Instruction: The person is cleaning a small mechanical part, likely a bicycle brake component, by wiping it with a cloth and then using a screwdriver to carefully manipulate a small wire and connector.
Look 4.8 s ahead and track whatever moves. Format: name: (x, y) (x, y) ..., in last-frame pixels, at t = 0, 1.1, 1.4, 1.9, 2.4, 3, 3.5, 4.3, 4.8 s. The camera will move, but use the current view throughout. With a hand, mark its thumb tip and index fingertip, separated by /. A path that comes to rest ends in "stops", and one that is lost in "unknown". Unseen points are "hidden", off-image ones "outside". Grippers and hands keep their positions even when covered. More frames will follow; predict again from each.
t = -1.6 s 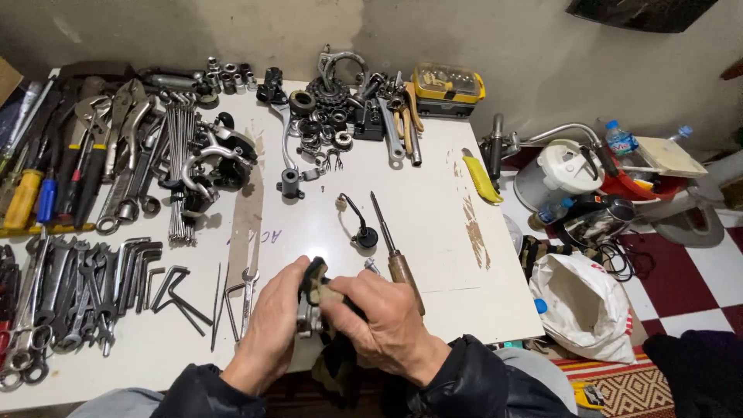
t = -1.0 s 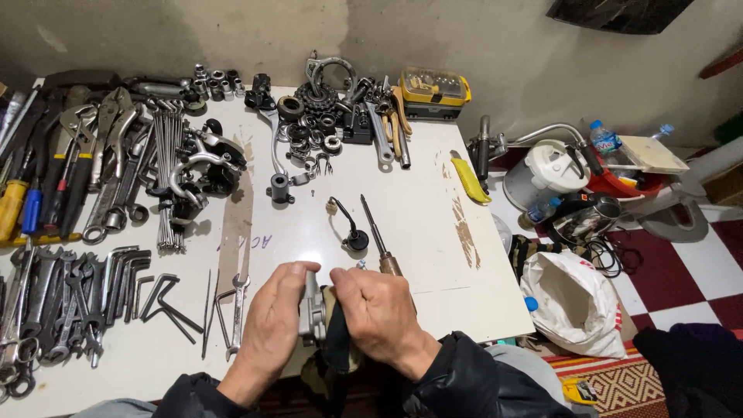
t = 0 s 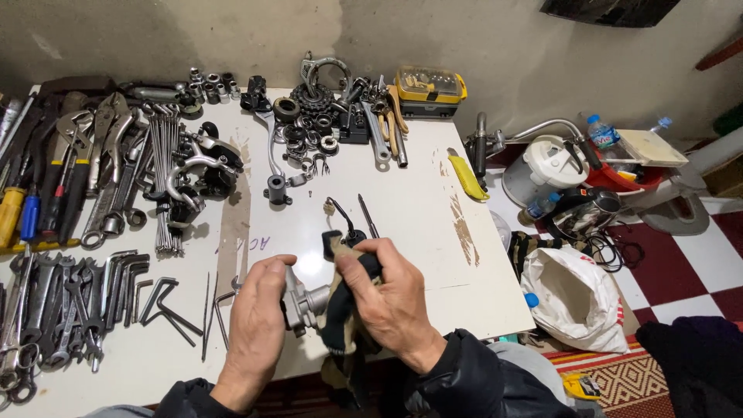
silver metal ignition lock housing: (302, 304) (305, 315) (300, 319) (291, 298) (303, 314) (297, 304) (296, 311) (312, 312) (322, 317)
black and tan camouflage cloth: (346, 308) (328, 338) (321, 328) (338, 299) (335, 333) (343, 310) (343, 331) (344, 317) (345, 320)
left hand: (273, 263)/(298, 262) (291, 273)/(319, 276) (291, 273)/(308, 294) (259, 257)/(281, 253) (281, 271)/(306, 280) (277, 273)/(304, 278) (276, 280)/(299, 288) (285, 269)/(318, 269) (295, 282)/(319, 274)
right hand: (342, 260)/(351, 259) (329, 281)/(349, 309) (317, 297)/(317, 289) (363, 266)/(357, 238) (329, 278)/(346, 307) (365, 245)/(342, 254) (348, 275)/(327, 279) (344, 264)/(341, 281) (346, 263)/(361, 301)

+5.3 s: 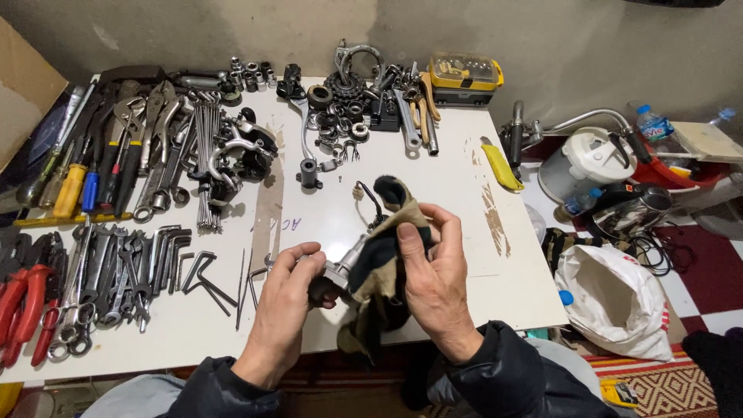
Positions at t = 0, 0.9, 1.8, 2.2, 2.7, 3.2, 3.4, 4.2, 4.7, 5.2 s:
silver metal ignition lock housing: (336, 273) (314, 231) (305, 241) (326, 263) (319, 289) (335, 290) (342, 291) (310, 272) (328, 282) (317, 301)
black and tan camouflage cloth: (381, 265) (336, 319) (347, 229) (349, 272) (370, 302) (357, 303) (362, 295) (353, 237) (374, 300) (354, 283)
left hand: (319, 255)/(326, 249) (325, 257)/(308, 224) (304, 265)/(293, 216) (302, 267)/(326, 230) (325, 299)/(326, 242) (332, 264)/(343, 277) (335, 272)/(338, 261) (303, 256)/(309, 259) (335, 276)/(330, 248) (323, 258)/(326, 267)
right hand: (405, 228)/(414, 209) (348, 296)/(348, 293) (368, 184)/(361, 194) (334, 236)/(339, 205) (344, 244)/(349, 260) (351, 253)/(373, 278) (354, 247)/(382, 276) (357, 273)/(355, 215) (348, 244)/(346, 247) (349, 279)/(349, 239)

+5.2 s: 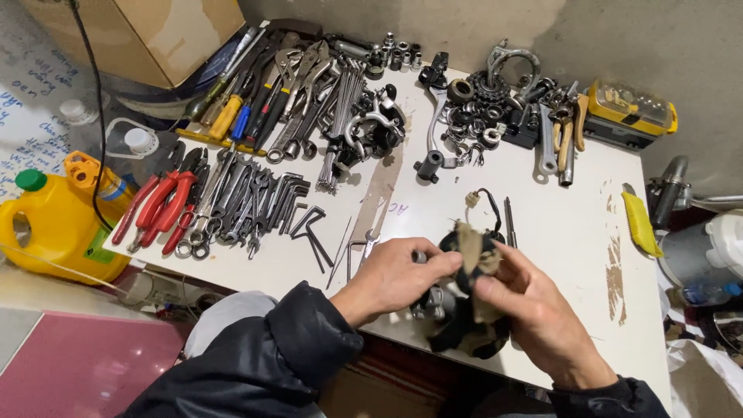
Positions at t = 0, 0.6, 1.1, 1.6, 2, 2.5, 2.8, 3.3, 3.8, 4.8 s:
silver metal ignition lock housing: (432, 296) (415, 276) (405, 267) (420, 265) (433, 270) (434, 271) (445, 282) (439, 291) (449, 292) (441, 279)
black and tan camouflage cloth: (471, 293) (459, 291) (476, 272) (458, 279) (461, 303) (464, 293) (463, 321) (461, 322) (466, 330) (467, 308)
left hand: (457, 258)/(446, 266) (440, 236)/(427, 252) (416, 226)/(390, 254) (428, 233)/(431, 240) (438, 238)/(442, 240) (442, 244)/(448, 250) (446, 241)/(453, 246) (448, 256)/(454, 259) (463, 254)/(469, 246) (442, 234)/(447, 241)
right hand: (477, 288)/(472, 246) (496, 289)/(485, 289) (558, 269)/(542, 259) (471, 292)/(461, 266) (477, 264)/(480, 289) (476, 283)/(468, 251) (469, 259)/(477, 293) (476, 279)/(493, 315) (473, 273)/(481, 313) (481, 278)/(472, 272)

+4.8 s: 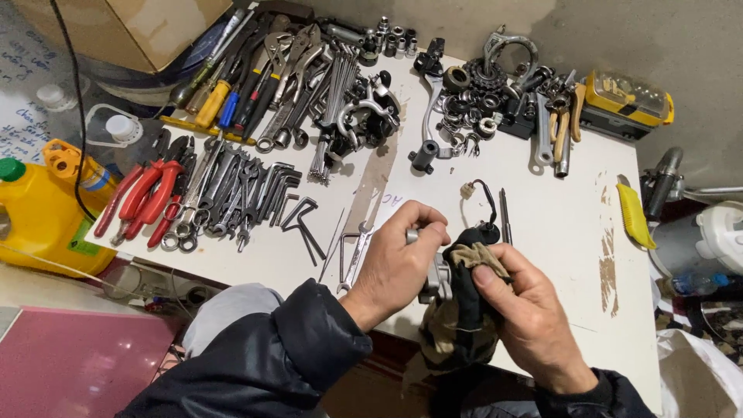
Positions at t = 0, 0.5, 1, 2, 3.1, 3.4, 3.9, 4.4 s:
silver metal ignition lock housing: (438, 273) (459, 273) (463, 273) (450, 272) (456, 275) (450, 278) (462, 293) (454, 288)
black and tan camouflage cloth: (463, 302) (479, 295) (483, 292) (471, 292) (478, 292) (470, 304) (484, 302) (482, 319)
left hand: (438, 226)/(443, 234) (457, 233)/(456, 240) (470, 246)/(467, 246) (451, 255)/(454, 236) (447, 248)/(452, 238) (446, 245)/(450, 241) (468, 271)/(472, 259) (470, 241)/(468, 269)
right hand: (478, 272)/(468, 265) (521, 240)/(511, 237) (509, 253)/(515, 257) (493, 274)/(488, 251) (513, 270)/(497, 251) (483, 276)/(472, 260) (488, 251)/(482, 244) (491, 255)/(487, 280)

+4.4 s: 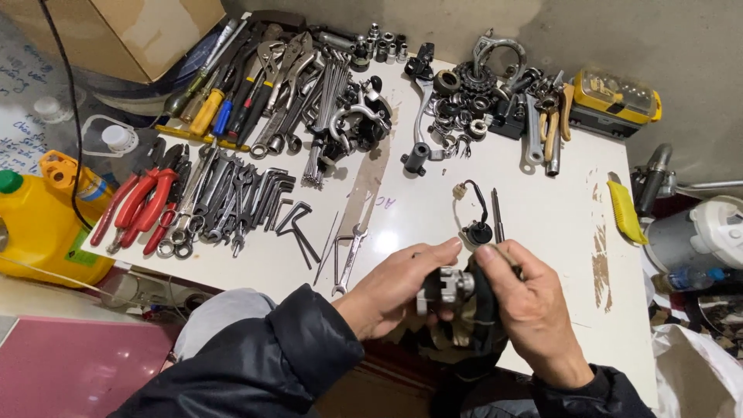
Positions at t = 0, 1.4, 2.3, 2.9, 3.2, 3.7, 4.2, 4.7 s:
black and tan camouflage cloth: (474, 317) (474, 310) (465, 310) (465, 311) (466, 309) (479, 299) (482, 309) (484, 309)
left hand: (460, 240)/(459, 268) (459, 257)/(452, 278) (441, 236)/(439, 271) (433, 231)/(453, 253) (441, 239)/(453, 259) (447, 254)/(451, 260) (446, 254)/(461, 260) (449, 255)/(463, 261)
right hand: (481, 253)/(478, 278) (486, 240)/(480, 258) (481, 261)/(473, 248) (480, 263)/(472, 244) (501, 251)/(487, 232) (507, 238)/(474, 241) (512, 252)/(488, 250) (517, 256)/(496, 254)

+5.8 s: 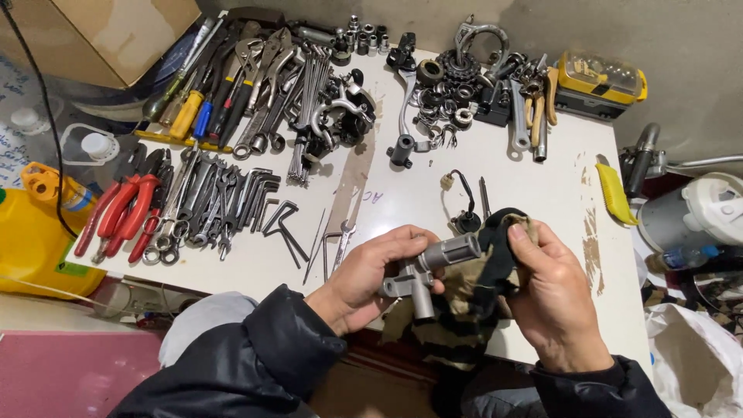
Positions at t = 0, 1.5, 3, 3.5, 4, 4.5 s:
silver metal ignition lock housing: (425, 268) (407, 231) (424, 240) (431, 245) (407, 224) (412, 240)
black and tan camouflage cloth: (474, 290) (433, 278) (453, 286) (453, 281) (444, 280) (453, 275)
left hand: (425, 241)/(438, 248) (383, 206)/(395, 238) (440, 256)/(423, 226) (447, 260)/(428, 232) (406, 214)/(408, 204) (413, 211)/(425, 214)
right hand: (513, 228)/(510, 235) (418, 298)/(415, 246) (442, 265)/(450, 231) (440, 265)/(451, 240) (462, 246)/(456, 233) (440, 270)/(445, 232)

